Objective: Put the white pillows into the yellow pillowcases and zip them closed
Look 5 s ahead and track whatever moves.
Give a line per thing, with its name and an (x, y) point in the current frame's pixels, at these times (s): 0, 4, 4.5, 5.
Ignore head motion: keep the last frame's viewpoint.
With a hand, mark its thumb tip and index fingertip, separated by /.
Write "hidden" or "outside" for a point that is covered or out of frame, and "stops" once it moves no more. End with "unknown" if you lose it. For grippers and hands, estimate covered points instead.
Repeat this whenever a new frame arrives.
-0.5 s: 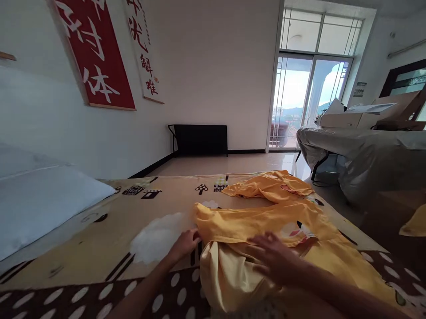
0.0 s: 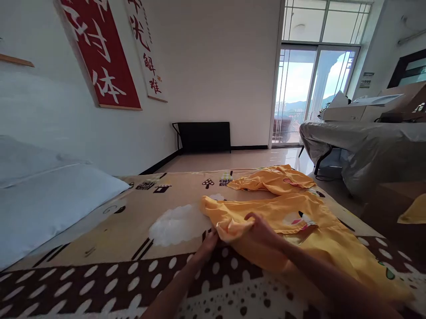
yellow pillowcase with rabbit print: (296, 241) hidden hidden (237, 219)

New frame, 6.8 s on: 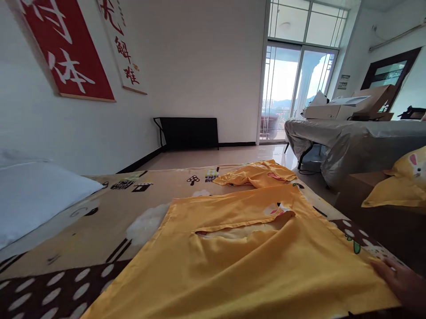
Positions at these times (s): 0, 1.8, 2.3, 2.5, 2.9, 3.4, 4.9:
yellow pillowcase with rabbit print: hidden (244, 244) (245, 245) (246, 246) (247, 246) (239, 230) (241, 237)

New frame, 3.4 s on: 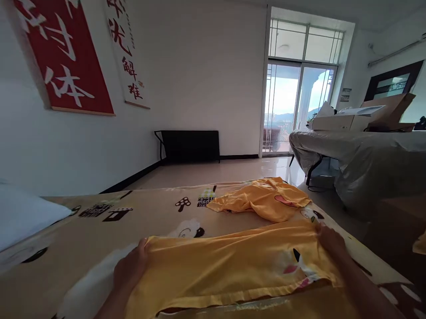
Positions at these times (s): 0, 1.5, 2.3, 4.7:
yellow pillowcase with rabbit print: (240, 284) (242, 305) outside outside
left hand: (148, 243)/(148, 244) (174, 278)/(178, 262) unknown
right hand: (317, 229)/(316, 228) (300, 261)/(298, 244) (365, 274)/(367, 278) outside

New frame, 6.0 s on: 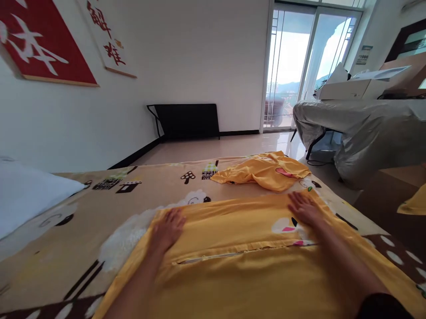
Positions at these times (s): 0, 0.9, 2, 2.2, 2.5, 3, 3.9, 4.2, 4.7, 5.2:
left hand: (182, 219)/(180, 210) (229, 218)/(227, 208) (178, 258)/(182, 240) (133, 286)/(139, 260) (243, 311)/(245, 276) outside outside/(224, 318) unknown
right hand: (289, 204)/(289, 194) (249, 217)/(248, 207) (303, 243)/(296, 226) (349, 245)/(343, 228) (265, 310)/(260, 270) outside/(382, 291) outside/(295, 312) unknown

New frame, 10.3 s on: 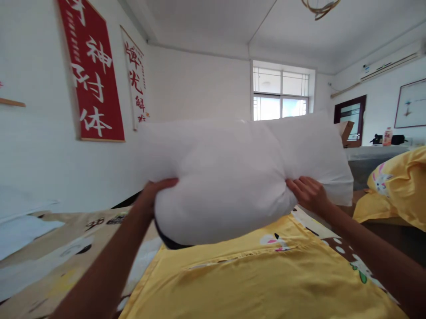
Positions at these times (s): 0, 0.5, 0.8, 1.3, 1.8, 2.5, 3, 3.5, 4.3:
white pillow with dark side band: (236, 177) (248, 230) (251, 234) (278, 222) (266, 220) (288, 206) (292, 243) (298, 240) (283, 227)
right hand: (293, 186)/(286, 183) (238, 199)/(233, 181) (210, 206)/(216, 208) (229, 269)/(217, 252) (228, 248)/(221, 240) (234, 208)/(229, 213) (247, 242)/(242, 244) (243, 240)/(237, 243) (239, 256)/(226, 218)

